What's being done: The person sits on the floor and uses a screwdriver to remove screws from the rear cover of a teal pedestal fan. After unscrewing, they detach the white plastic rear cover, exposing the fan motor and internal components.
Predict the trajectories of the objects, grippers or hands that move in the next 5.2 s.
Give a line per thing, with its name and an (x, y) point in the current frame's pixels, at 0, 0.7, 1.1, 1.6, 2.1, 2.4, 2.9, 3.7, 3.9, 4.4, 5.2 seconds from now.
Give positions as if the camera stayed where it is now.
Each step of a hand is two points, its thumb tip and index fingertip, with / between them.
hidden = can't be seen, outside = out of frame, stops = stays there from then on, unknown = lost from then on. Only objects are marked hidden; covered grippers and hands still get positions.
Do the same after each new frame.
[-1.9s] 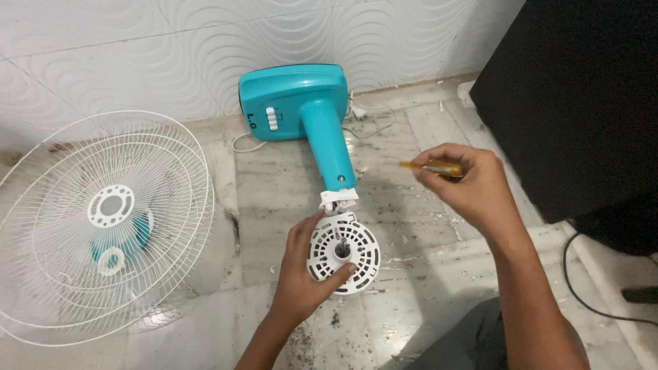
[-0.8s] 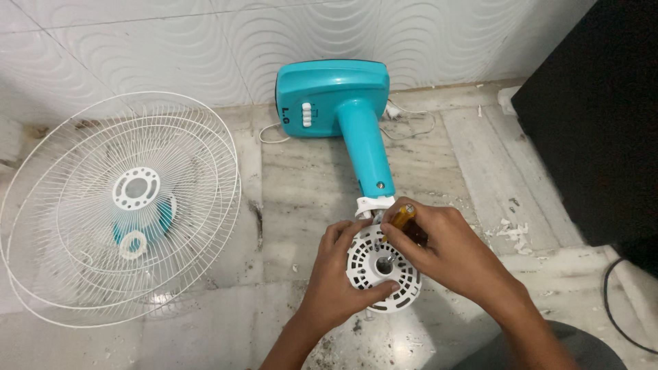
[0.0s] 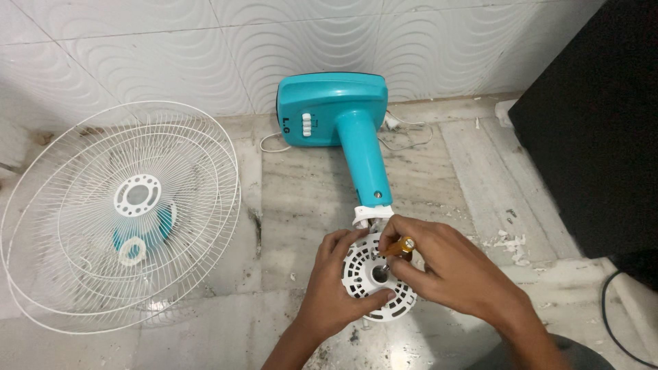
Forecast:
yellow-handled screwdriver: (397, 250) (381, 229) (382, 231) (385, 234) (386, 236) (386, 240) (382, 241) stops
right hand: (389, 263)/(390, 255) (368, 240)/(377, 210) (375, 240)/(377, 206) (382, 240)/(391, 230) (388, 244)/(394, 230) (396, 248)/(390, 230) (379, 237)/(385, 216) (386, 241)/(396, 232) (389, 241)/(390, 226) (392, 243)/(384, 222) (379, 245)/(382, 224)

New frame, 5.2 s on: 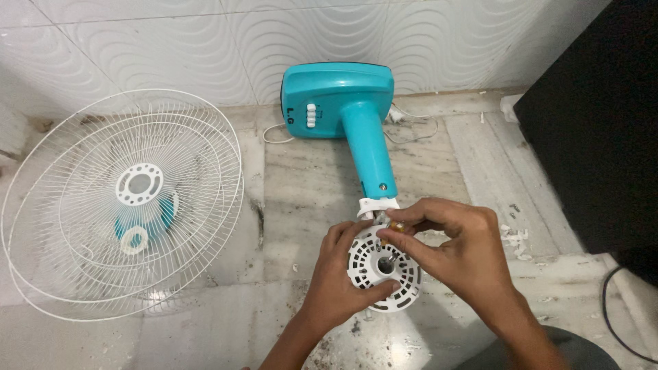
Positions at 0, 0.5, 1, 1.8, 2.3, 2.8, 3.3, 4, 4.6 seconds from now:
right hand: (388, 239)/(391, 217) (402, 237)/(400, 209) (404, 255)/(385, 230) (392, 229)/(399, 211) (397, 240)/(386, 218) (383, 244)/(364, 215) (386, 221)/(387, 200) (385, 258)/(362, 227) (379, 248)/(366, 213)

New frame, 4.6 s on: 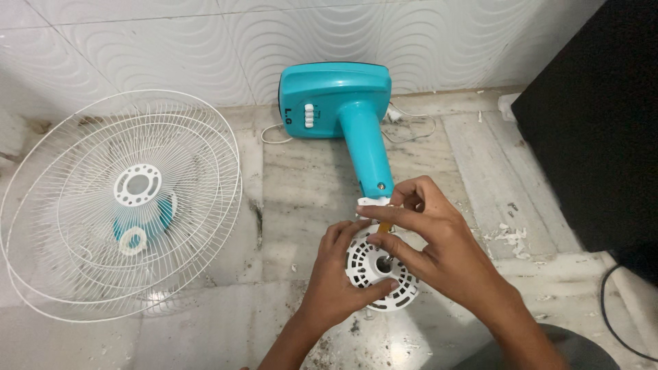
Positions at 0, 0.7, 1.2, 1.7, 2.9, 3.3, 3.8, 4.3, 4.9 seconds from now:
yellow-handled screwdriver: (383, 228) (389, 228) (394, 240) (379, 230) (387, 256) (386, 231) (385, 228) (387, 249) (388, 228)
right hand: (376, 246)/(362, 211) (388, 231)/(394, 211) (398, 251)/(384, 232) (378, 242)/(369, 218) (399, 267)/(376, 250) (379, 221)/(381, 196) (377, 237)/(380, 213) (395, 263)/(371, 248) (388, 240)/(380, 215)

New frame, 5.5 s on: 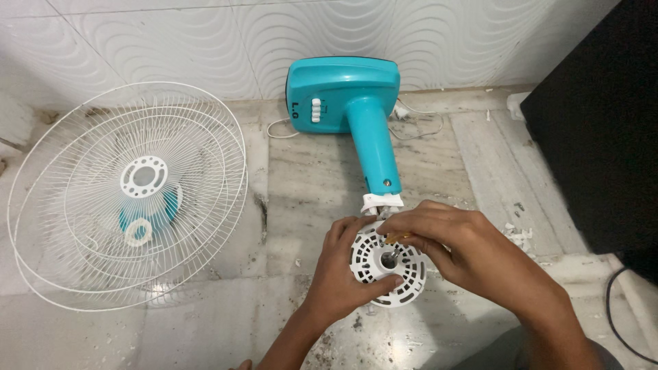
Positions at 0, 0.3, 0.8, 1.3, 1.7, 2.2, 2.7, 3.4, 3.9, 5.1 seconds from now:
yellow-handled screwdriver: (396, 237) (390, 239) (399, 218) (388, 236) (393, 227) (393, 220) (401, 225) (400, 223) (404, 233) (402, 243)
right hand: (404, 254)/(383, 230) (385, 267)/(364, 230) (391, 217)/(401, 194) (396, 248)/(385, 230) (400, 244)/(381, 220) (383, 223)/(392, 203) (415, 230)/(400, 206) (388, 234)/(386, 209) (403, 243)/(397, 220) (415, 257)/(398, 238)

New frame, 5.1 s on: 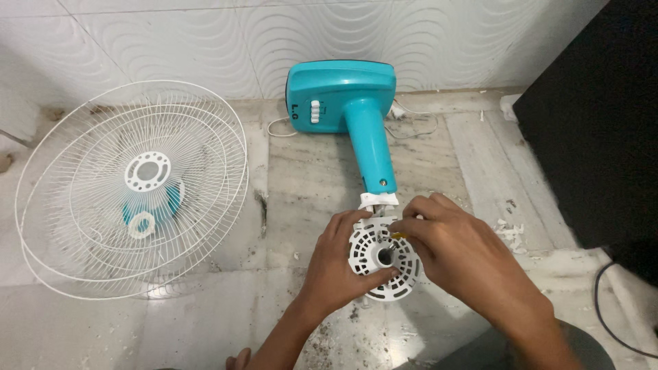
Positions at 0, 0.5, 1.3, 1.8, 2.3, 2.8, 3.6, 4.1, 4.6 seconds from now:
yellow-handled screwdriver: (398, 234) (416, 243) (419, 255) (413, 255) (405, 254) (400, 254) (403, 255) (405, 255) (416, 253)
left hand: (395, 276)/(369, 213) (389, 272)/(368, 235) (388, 274)/(366, 238) (388, 273)/(367, 237) (389, 269)/(367, 236) (389, 271)/(369, 237) (392, 272)/(374, 236) stops
right hand: (411, 248)/(395, 230) (424, 257)/(413, 245) (425, 267)/(410, 251) (417, 269)/(406, 253) (414, 267)/(400, 249) (416, 276)/(397, 251) (418, 277)/(403, 249) (423, 281)/(409, 254) (417, 266)/(412, 240)

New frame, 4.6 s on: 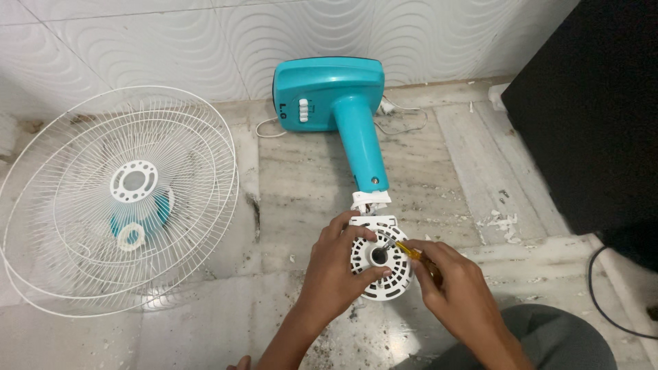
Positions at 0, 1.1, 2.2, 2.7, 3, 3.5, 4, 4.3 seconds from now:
yellow-handled screwdriver: (412, 254) (415, 246) (425, 235) (409, 233) (527, 191) (520, 189) (513, 190) (523, 187)
left hand: (389, 275)/(369, 240) (369, 241)/(382, 230) (381, 212)/(374, 210) (389, 216)/(383, 214) (379, 217)/(382, 214) (378, 216)/(383, 215) (379, 217)/(383, 217) (374, 215)/(376, 214)
right hand: (414, 267)/(407, 241) (413, 255)/(413, 242) (398, 231)/(399, 219) (396, 230)/(395, 222) (511, 200)/(518, 199) (506, 196)/(513, 193) (500, 198)/(508, 194) (514, 191)/(520, 187)

